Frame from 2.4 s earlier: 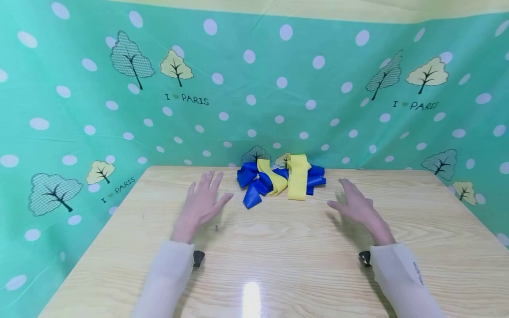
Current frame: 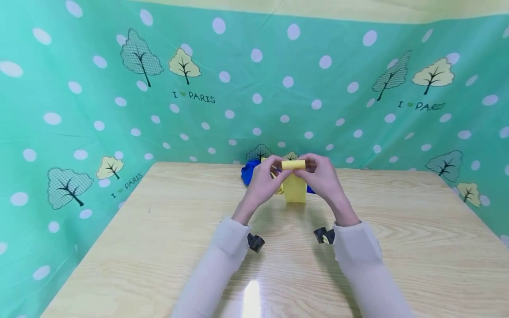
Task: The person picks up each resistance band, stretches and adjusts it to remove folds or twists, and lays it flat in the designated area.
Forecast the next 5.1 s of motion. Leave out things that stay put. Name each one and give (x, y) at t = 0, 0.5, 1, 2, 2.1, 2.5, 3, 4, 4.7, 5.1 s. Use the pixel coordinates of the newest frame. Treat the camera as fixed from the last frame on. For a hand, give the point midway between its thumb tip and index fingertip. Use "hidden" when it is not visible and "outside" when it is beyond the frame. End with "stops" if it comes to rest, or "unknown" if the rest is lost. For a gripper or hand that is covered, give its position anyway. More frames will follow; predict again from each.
yellow resistance band: (294, 184) (296, 182) (295, 190) (289, 178) (289, 173) (293, 174) (289, 186) (237, 229) (220, 241) (222, 243)
left hand: (286, 168) (286, 178) (286, 178) (290, 167) (290, 170) (289, 193) (276, 224) (227, 278) (208, 296) (206, 300)
right hand: (293, 166) (298, 161) (297, 166) (290, 134) (292, 129) (301, 117) (300, 129) (241, 175) (233, 192) (234, 193)

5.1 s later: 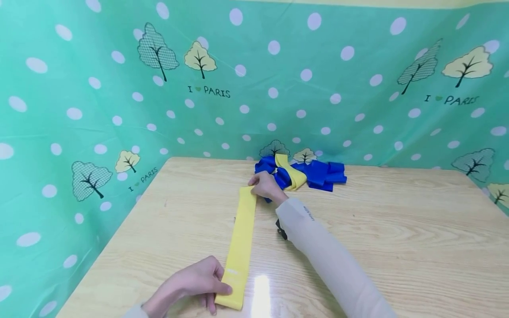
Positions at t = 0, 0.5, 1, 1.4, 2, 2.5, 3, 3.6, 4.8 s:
yellow resistance band: (295, 175) (295, 175) (295, 175) (287, 170) (286, 170) (290, 173) (292, 174) (299, 165) (297, 176)
left hand: (222, 297) (219, 302) (219, 285) (235, 254) (267, 203) (279, 161) (278, 162) (290, 158) (295, 192)
right hand: (248, 190) (253, 185) (279, 172) (289, 178) (294, 184) (293, 188) (295, 188) (286, 177) (301, 165)

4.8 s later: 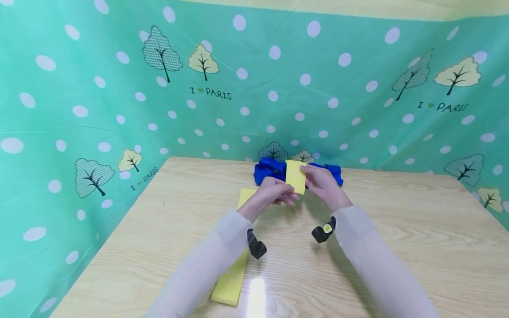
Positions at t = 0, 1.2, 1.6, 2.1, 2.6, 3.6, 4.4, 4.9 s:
yellow resistance band: (295, 177) (302, 175) (308, 169) (311, 192) (314, 195) (302, 213) (271, 240) (266, 240)
left hand: (293, 192) (299, 204) (303, 199) (308, 226) (308, 237) (288, 277) (255, 303) (254, 299)
right hand: (299, 166) (309, 148) (313, 143) (313, 162) (321, 156) (305, 161) (272, 184) (262, 186)

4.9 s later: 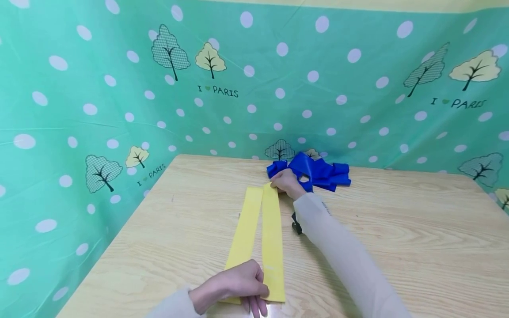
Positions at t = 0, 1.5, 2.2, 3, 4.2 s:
yellow resistance band: (272, 238) (277, 250) (282, 255) stops
blue resistance band: (304, 169) (304, 169) (311, 176) (314, 178) (314, 184)
left hand: (260, 298) (257, 312) (274, 261) (293, 205) (301, 178)
right hand: (268, 185) (280, 183) (313, 175) (314, 176) (318, 179)

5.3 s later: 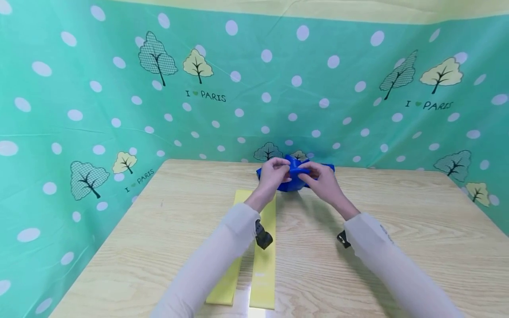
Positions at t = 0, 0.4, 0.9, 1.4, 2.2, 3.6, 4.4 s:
blue resistance band: (293, 176) (297, 164) (303, 147) (311, 144) (322, 164) (299, 230) (285, 228)
left hand: (287, 164) (292, 156) (302, 151) (304, 158) (313, 208) (302, 288) (289, 288)
right hand: (296, 171) (298, 150) (303, 118) (312, 91) (331, 95) (300, 176) (286, 176)

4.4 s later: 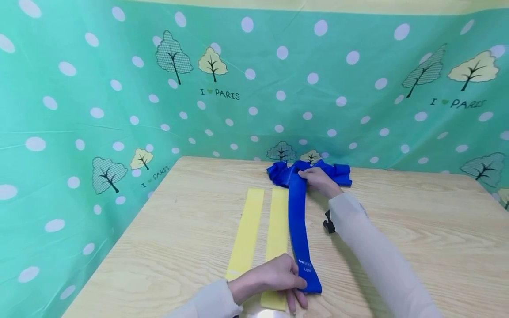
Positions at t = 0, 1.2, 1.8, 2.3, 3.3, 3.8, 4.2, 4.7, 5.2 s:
blue resistance band: (298, 230) (309, 243) (314, 248) stops
blue resistance band: hidden (318, 170) (318, 170) (323, 172) (323, 167) (322, 173) (321, 183) (324, 199) (331, 212)
left hand: (301, 292) (301, 310) (298, 292) (304, 245) (308, 204) (313, 187) (316, 196) (323, 225) (327, 250)
right hand: (300, 177) (310, 187) (333, 177) (336, 169) (325, 157) (323, 165) (321, 182) (319, 180) (327, 166)

